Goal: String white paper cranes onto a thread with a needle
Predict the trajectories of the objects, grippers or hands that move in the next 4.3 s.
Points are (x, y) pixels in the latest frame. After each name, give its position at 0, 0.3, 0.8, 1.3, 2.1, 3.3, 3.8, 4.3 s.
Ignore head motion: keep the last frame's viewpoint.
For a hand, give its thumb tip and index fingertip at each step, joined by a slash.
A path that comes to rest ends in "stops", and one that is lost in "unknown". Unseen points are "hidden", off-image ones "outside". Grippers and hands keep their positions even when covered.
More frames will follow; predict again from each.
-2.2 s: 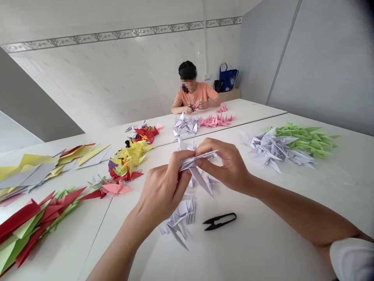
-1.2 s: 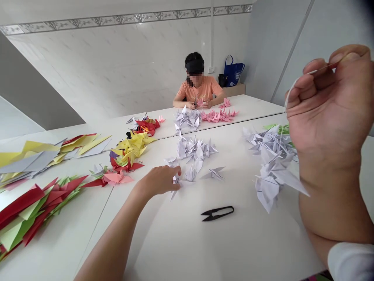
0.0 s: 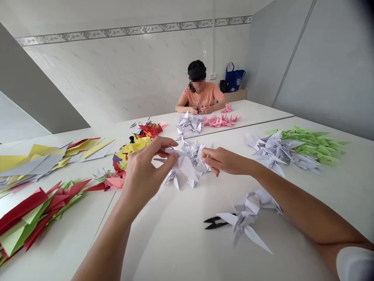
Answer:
string of white paper cranes: (251, 212) (237, 199) stops
white paper crane: (243, 224) (217, 196) stops
white paper crane: (182, 160) (189, 162) (198, 178) (199, 168) (200, 164) (170, 142) (176, 142) (179, 147)
left hand: (174, 154)/(176, 149) (181, 159)/(188, 154) (191, 170)/(205, 150) (190, 168)/(191, 170) (187, 169)/(196, 172) (173, 151)/(166, 153) (177, 149)/(171, 155) (179, 150)/(176, 152)
right hand: (204, 159)/(210, 165) (200, 162)/(203, 164) (196, 172)/(200, 169) (206, 165)/(208, 167) (209, 166)/(212, 167) (220, 164)/(224, 169) (224, 177)/(225, 181) (227, 165)/(223, 169)

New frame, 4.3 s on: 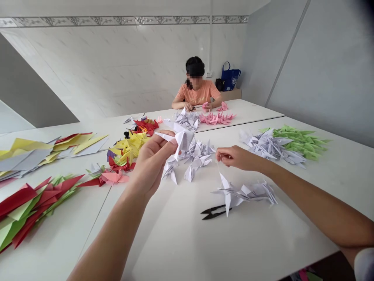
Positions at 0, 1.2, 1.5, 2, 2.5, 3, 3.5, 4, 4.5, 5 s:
needle with white thread: (217, 156) (199, 147) (197, 153) (198, 152) (198, 152) (198, 152) hidden hidden hidden hidden
white paper crane: (181, 140) (183, 140) (184, 142) (186, 144) (185, 144) (185, 144) (190, 146) (195, 152) stops
left hand: (181, 142)/(177, 144) (184, 146)/(181, 146) (185, 143)/(181, 146) (187, 141)/(182, 146) (185, 142)/(181, 145) (184, 141)/(181, 144) (184, 144)/(181, 147) (184, 153)/(186, 154) stops
right hand: (224, 159)/(220, 164) (202, 151)/(203, 159) (202, 154)/(201, 162) (203, 152)/(203, 161) (202, 153)/(203, 161) (202, 153)/(203, 161) (200, 152)/(202, 160) (198, 156)/(199, 156) (197, 159)/(200, 160) (197, 160)/(200, 160)

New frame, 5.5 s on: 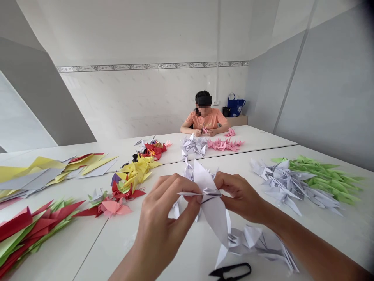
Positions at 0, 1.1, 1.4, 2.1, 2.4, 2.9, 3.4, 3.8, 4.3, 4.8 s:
needle with white thread: hidden hidden hidden (187, 186) (193, 189) (193, 188) (191, 188) (171, 177) (167, 179) (169, 175)
string of white paper cranes: (255, 243) (255, 243) (255, 243) (255, 243) (255, 243) (255, 243) (255, 243) (244, 243) (233, 231) (231, 230)
white paper crane: (209, 195) (207, 192) (208, 195) (201, 194) (205, 201) (206, 206) (207, 199) (207, 206) (208, 202) (207, 197)
left hand: (192, 193)/(198, 198) (192, 192)/(198, 195) (197, 193)/(199, 198) (181, 181)/(183, 187) (189, 188)/(194, 193) (188, 184)/(189, 191) (185, 183)/(187, 189) (162, 172)/(165, 179) (160, 173)/(159, 178) (170, 173)/(171, 185)
right hand: (210, 201)/(216, 201) (211, 198)/(213, 193) (209, 203)/(215, 199) (209, 203)/(207, 195) (208, 210)/(200, 202) (210, 212)/(202, 208) (210, 201)/(213, 209) (209, 210)/(221, 218) (211, 200)/(220, 209) (212, 199)/(221, 208)

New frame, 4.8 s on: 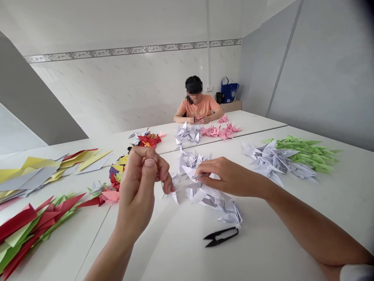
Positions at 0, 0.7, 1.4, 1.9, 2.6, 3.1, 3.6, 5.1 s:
needle with white thread: (153, 158) (152, 157) (151, 157) (151, 158) (153, 161) (160, 163) (187, 170) (249, 123)
string of white paper cranes: (216, 201) (217, 201) (217, 202) (217, 203) (216, 203) (203, 210) (206, 218) (215, 215)
white paper crane: (195, 177) (196, 176) (197, 175) (197, 174) (198, 174) (182, 206) (192, 205) (208, 197)
left hand: (154, 156)/(156, 167) (152, 154)/(155, 165) (151, 155)/(153, 165) (151, 156)/(154, 166) (152, 158)/(154, 167) (158, 161)/(160, 170) (181, 170)/(183, 173) (203, 186)/(207, 187)
right hand: (199, 179)/(208, 185) (202, 177)/(210, 184) (201, 179)/(208, 186) (201, 176)/(211, 184) (203, 176)/(208, 183) (202, 176)/(196, 174) (198, 179)/(190, 175) (241, 126)/(243, 133)

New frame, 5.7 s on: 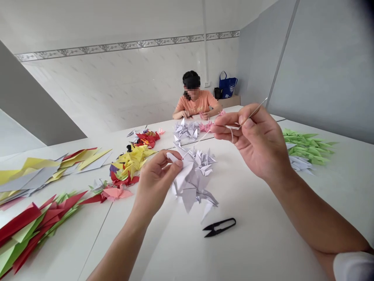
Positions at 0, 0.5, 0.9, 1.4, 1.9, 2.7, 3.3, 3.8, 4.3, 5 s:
needle with white thread: (256, 110) (222, 108) (206, 99) outside outside (189, 24) (208, 15) (246, 6) outside outside
string of white paper cranes: (196, 194) (184, 196) (162, 207) (179, 179) (182, 178) (178, 180) (181, 168) (177, 161) (187, 170) (188, 161)
white paper crane: (183, 172) (166, 162) (157, 162) (169, 147) (173, 139) (172, 136) (183, 120) (188, 120) (186, 123) (193, 108)
left hand: (183, 160)/(181, 164) (167, 152)/(166, 156) (157, 150)/(158, 153) (157, 153)/(163, 134) unknown
right hand: (243, 119)/(242, 129) (210, 118)/(213, 128) (191, 103)/(201, 119) (172, 27)/(176, 41) outside/(187, 24) (175, 25)/(192, 48) (194, 20)/(206, 36) (240, 5)/(248, 14) (194, 4)/(204, 21) (209, 3)/(213, 9)

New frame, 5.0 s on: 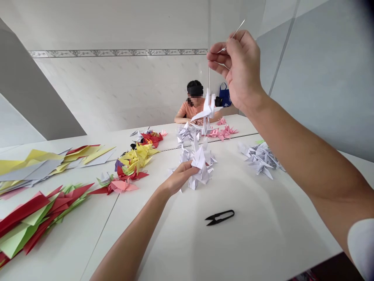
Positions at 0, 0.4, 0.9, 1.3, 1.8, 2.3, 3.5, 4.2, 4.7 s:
needle with white thread: (236, 32) (239, 36) (239, 35) (246, 35) (245, 38) (251, 26) (258, 13) (259, 19) (268, 18)
string of white paper cranes: (200, 151) (203, 152) (208, 151) (208, 150) (211, 151) (212, 152) (200, 149) (223, 161) (219, 154)
white paper crane: (207, 109) (209, 112) (214, 111) (215, 107) (215, 108) (215, 114) (207, 108) (222, 112) (225, 109)
left hand: (202, 169)/(206, 170) (203, 174)/(208, 173) (199, 166)/(201, 159) (203, 172)/(199, 169) (198, 171)/(207, 175) (204, 172)/(206, 169) (197, 164)/(198, 150) (224, 185)/(225, 185) (215, 171)/(215, 179)
right hand: (228, 41)/(231, 46) (232, 47)/(234, 49) (231, 47)/(233, 49) (234, 47)/(239, 49) (235, 49)/(238, 52) (239, 44)/(242, 47) (245, 29)/(250, 36) (249, 34)/(252, 39) (257, 33)/(261, 35)

